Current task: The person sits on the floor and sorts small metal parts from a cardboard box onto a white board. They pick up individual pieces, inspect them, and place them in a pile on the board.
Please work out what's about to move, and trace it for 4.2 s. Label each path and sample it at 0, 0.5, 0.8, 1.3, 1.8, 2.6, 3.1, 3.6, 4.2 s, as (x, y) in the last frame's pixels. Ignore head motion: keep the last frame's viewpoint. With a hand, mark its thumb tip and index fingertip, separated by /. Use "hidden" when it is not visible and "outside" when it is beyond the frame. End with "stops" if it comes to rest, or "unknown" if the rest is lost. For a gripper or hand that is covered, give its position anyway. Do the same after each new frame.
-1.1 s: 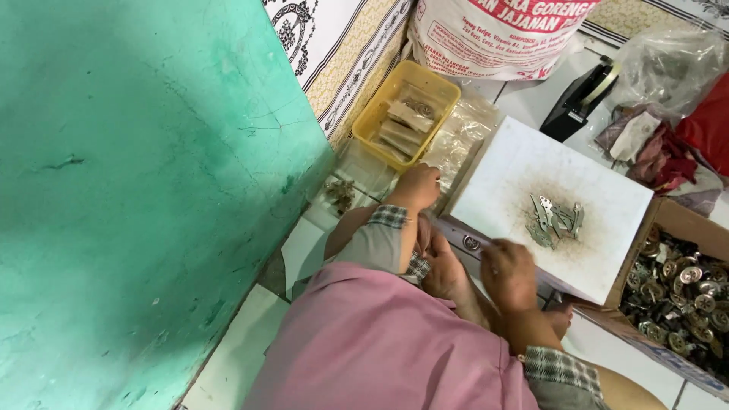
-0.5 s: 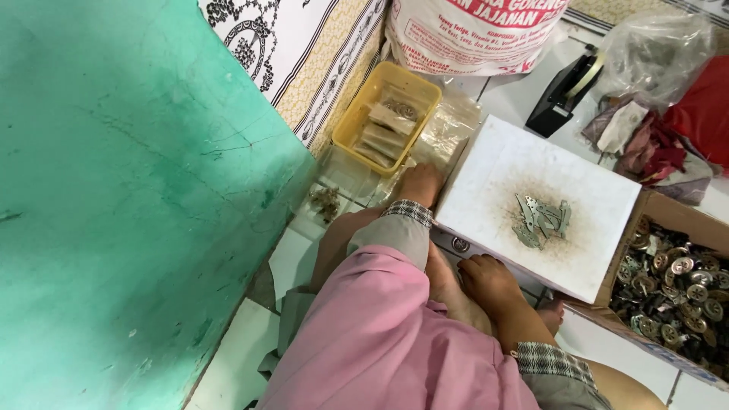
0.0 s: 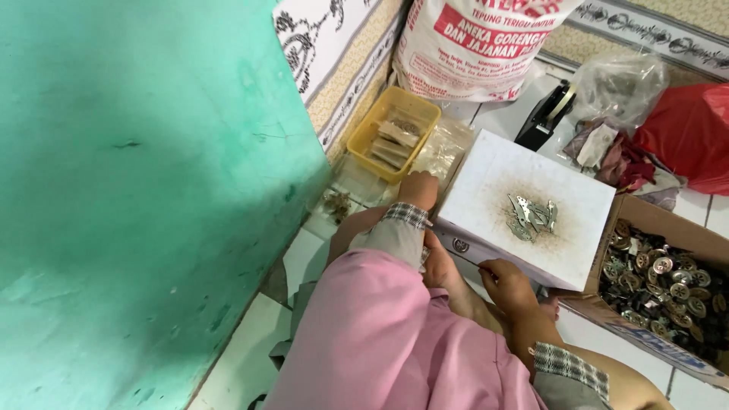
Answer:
small clear plastic bag: hidden (483, 229) (510, 278) (510, 282) (534, 311) (535, 302) (537, 285) (538, 256) (516, 233)
left hand: (430, 186)/(430, 191) (467, 230)/(471, 226) (496, 262)/(503, 256) (492, 260)/(498, 261) (512, 276)/(516, 278) (551, 337)/(541, 310) (530, 284)/(530, 281) (531, 276)/(551, 270) (508, 218)/(524, 224)
right hand: (483, 269)/(481, 265) (504, 284)/(504, 276) (572, 393)/(580, 374) (566, 393)/(578, 396) (578, 302)/(577, 288) (526, 291)/(527, 302) (537, 300)/(543, 292) (539, 283)/(541, 285) (551, 222)/(556, 219)

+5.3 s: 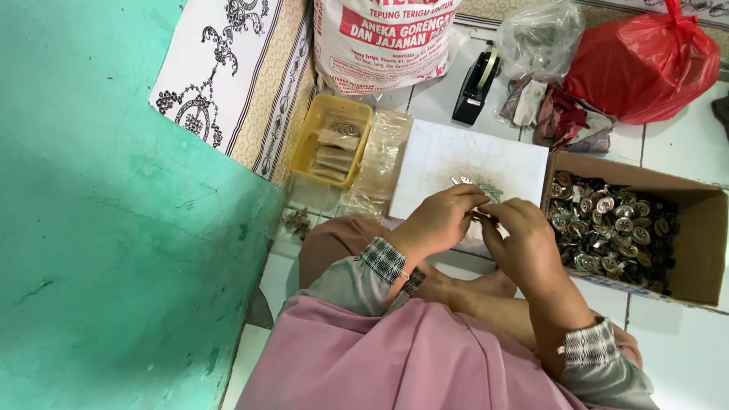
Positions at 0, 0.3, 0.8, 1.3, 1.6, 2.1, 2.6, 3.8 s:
small clear plastic bag: (472, 232) (449, 241) (435, 265) (452, 273) (470, 256) (456, 268) (449, 250) (449, 258)
flat metal hanger plate: hidden hidden hidden hidden hidden (490, 192) (471, 233) hidden
left hand: (468, 211)/(486, 201) (429, 222)/(458, 209) (426, 248)/(448, 238) (439, 253)/(466, 245) (458, 229)/(485, 221) (444, 244)/(467, 236) (440, 226)/(456, 216) (432, 241)/(452, 233)
right hand: (486, 217)/(483, 208) (513, 193)/(515, 188) (501, 204)/(505, 198) (499, 201)/(503, 199) (500, 204)/(502, 203) (498, 198)/(502, 193) (487, 232)/(482, 230) (500, 205)/(502, 204)

